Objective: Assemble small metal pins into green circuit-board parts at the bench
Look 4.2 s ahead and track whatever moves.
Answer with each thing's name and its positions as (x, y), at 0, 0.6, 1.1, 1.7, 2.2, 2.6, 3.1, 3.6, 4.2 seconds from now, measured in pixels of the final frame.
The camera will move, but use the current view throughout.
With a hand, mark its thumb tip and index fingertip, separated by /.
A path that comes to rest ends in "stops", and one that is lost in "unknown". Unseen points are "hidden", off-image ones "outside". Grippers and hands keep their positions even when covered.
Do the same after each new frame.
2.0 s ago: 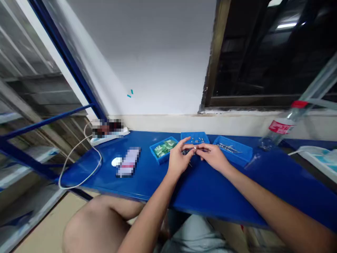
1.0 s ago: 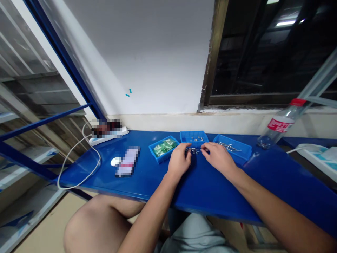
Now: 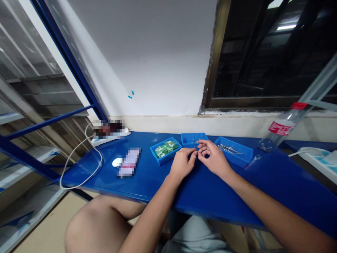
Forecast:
small metal pin: (197, 149) (198, 148) (195, 148) (194, 151) (196, 153) (193, 148) (197, 149) (212, 146) hidden
left hand: (197, 153)/(200, 152) (195, 152)/(199, 153) (194, 151)/(185, 136) (192, 153)/(191, 139) (195, 157)/(198, 144) (193, 150)/(188, 138) (198, 151)/(195, 140) (199, 160)/(201, 156) (194, 159)/(199, 157)
right hand: (199, 152)/(197, 142) (197, 149)/(198, 145) (196, 155)/(192, 144) (196, 154)/(193, 154) (198, 153)/(198, 156) (198, 154)/(196, 160) (196, 154)/(196, 157) (217, 138)/(213, 141) (203, 144)/(201, 146)

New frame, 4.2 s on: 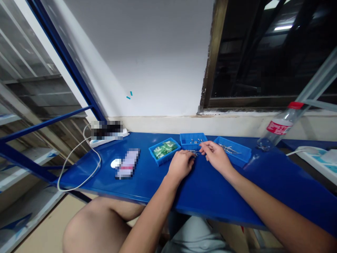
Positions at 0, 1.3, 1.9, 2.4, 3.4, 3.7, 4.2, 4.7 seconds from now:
small metal pin: (199, 146) (194, 149) stops
left hand: (193, 160)/(198, 157) (190, 152)/(194, 141) (191, 154)/(198, 148) (194, 151)/(195, 149) (192, 154)/(195, 154) (194, 154)/(197, 155) (191, 157)/(196, 149) (193, 153)/(193, 145)
right hand: (202, 144)/(200, 146) (195, 151)/(195, 150) (194, 152)/(196, 150) (196, 153)/(195, 150) (195, 156)/(194, 152) (196, 156)/(194, 152) (193, 154)/(196, 151) (196, 152)/(196, 149)

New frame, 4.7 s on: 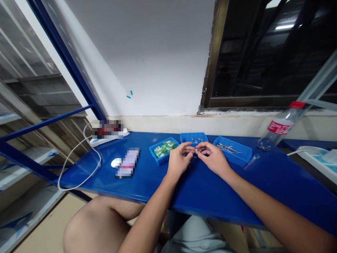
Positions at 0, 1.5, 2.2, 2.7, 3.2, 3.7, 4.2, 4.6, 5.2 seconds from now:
left hand: (193, 153)/(193, 144) (192, 150)/(194, 147) (197, 151)/(199, 151) (192, 152)/(196, 149) (192, 152)/(196, 150) (192, 152)/(192, 143) (195, 150)/(194, 143) (194, 152)/(197, 150) (192, 152)/(191, 144)

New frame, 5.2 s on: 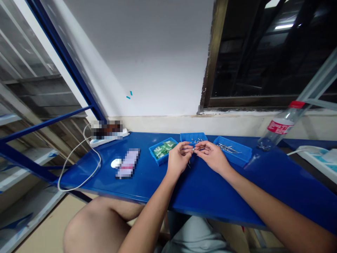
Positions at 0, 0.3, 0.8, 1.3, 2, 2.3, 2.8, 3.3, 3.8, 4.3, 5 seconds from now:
bunch of thin metal pins: (189, 158) (189, 158) (188, 158) (192, 151) (188, 151) (188, 152) (189, 151) (189, 152) (190, 152) (189, 152) (185, 148)
small metal pin: (194, 148) (194, 148) (194, 148) (198, 141) hidden hidden hidden hidden hidden hidden hidden
right hand: (194, 151)/(196, 148) (196, 150)/(197, 147) (196, 151)/(194, 148) (203, 143)/(198, 140) (189, 167)/(181, 164) (193, 159)/(189, 160) (198, 157)/(193, 160) (196, 156)/(193, 159) (196, 155)/(192, 157) (197, 156)/(193, 158) (199, 152)/(190, 149)

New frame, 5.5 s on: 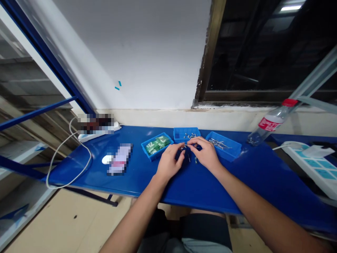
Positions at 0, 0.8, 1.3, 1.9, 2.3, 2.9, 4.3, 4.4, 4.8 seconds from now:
left hand: (184, 153)/(186, 145) (183, 152)/(187, 149) (179, 150)/(183, 146) (178, 150)/(182, 147) (181, 152)/(185, 149) (187, 145)/(191, 139) (187, 147)/(189, 143) (187, 148)/(189, 145) (185, 149)/(187, 142)
right hand: (190, 145)/(188, 145) (186, 151)/(188, 148) (184, 163)/(187, 160) (195, 152)/(194, 152) (199, 163)/(196, 164) (189, 144)/(191, 141) (188, 147)/(187, 145) (188, 146)/(187, 144) (187, 150)/(188, 146)

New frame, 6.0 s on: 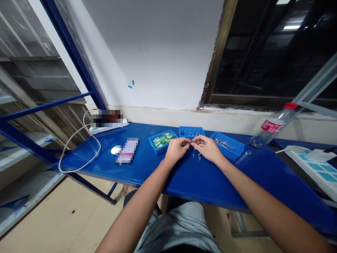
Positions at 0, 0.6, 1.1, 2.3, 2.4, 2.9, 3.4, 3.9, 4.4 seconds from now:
small metal pin: (191, 143) (192, 142) (192, 143) (192, 141) (192, 141) (192, 139) (201, 135) stops
left hand: (188, 145)/(192, 143) (193, 143)/(193, 143) (189, 146)/(192, 143) (189, 146)/(192, 140) (190, 145)/(191, 138) (189, 144)/(191, 136) (198, 159)/(201, 156) (199, 158)/(204, 155) (194, 155)/(200, 155)
right hand: (191, 144)/(192, 142) (193, 145)/(192, 142) (191, 144)/(193, 142) (191, 144)/(193, 142) (191, 144)/(193, 141) (193, 143)/(192, 139) (203, 137)/(200, 136) stops

